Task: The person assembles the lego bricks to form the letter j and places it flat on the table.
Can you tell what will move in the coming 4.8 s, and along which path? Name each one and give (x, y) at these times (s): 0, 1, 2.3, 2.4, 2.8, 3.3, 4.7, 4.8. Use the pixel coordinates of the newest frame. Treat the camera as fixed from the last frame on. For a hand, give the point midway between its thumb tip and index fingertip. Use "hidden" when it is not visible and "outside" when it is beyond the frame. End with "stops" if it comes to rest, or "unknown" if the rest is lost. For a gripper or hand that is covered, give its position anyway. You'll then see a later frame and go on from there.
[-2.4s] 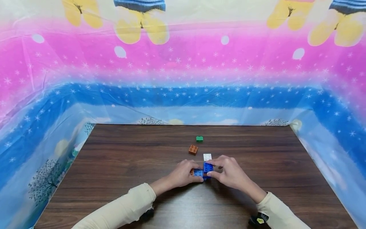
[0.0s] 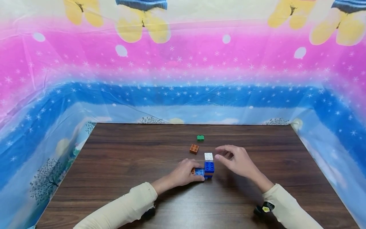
right hand: (210, 151) (205, 154) (206, 151) (206, 151) (206, 150) (206, 149) (205, 162) (205, 163)

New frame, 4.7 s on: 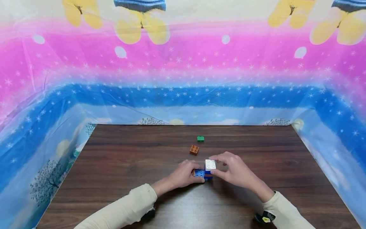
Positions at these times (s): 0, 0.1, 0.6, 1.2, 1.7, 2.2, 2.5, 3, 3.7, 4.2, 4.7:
right hand: (205, 163) (205, 164) (204, 164) (204, 164) (204, 164) (205, 164) (205, 164) (205, 162) (209, 148) (203, 146) (195, 146)

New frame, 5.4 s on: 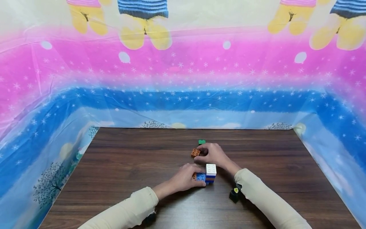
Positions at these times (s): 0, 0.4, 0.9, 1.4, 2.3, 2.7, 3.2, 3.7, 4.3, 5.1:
orange square lego brick: (196, 153) (196, 153) (200, 152) (206, 148) (209, 151) (210, 155) (211, 160) (212, 164) stops
right hand: (192, 152) (192, 151) (196, 150) (202, 147) (204, 149) (205, 154) (206, 158) (207, 161) (207, 163) (207, 164)

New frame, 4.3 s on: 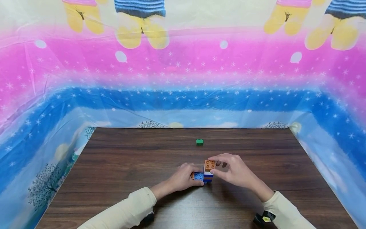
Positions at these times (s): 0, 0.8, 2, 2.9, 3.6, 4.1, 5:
white square lego brick: (208, 172) (208, 172) (207, 172) (207, 170) (206, 156) (205, 151) (204, 154)
orange square lego brick: (210, 165) (210, 166) (209, 165) (209, 163) (207, 150) (205, 146) (204, 149)
blue and orange lego assembly: (203, 177) (203, 177) (202, 177) (201, 177) (201, 172) (201, 168) (201, 169)
left hand: (200, 174) (200, 174) (197, 174) (188, 172) (188, 167) (188, 164) (187, 164)
right hand: (205, 163) (205, 164) (205, 165) (205, 163) (203, 149) (202, 145) (201, 149)

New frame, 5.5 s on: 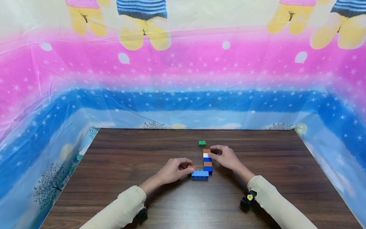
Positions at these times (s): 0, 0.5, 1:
right hand: (204, 149) (202, 140) (198, 140)

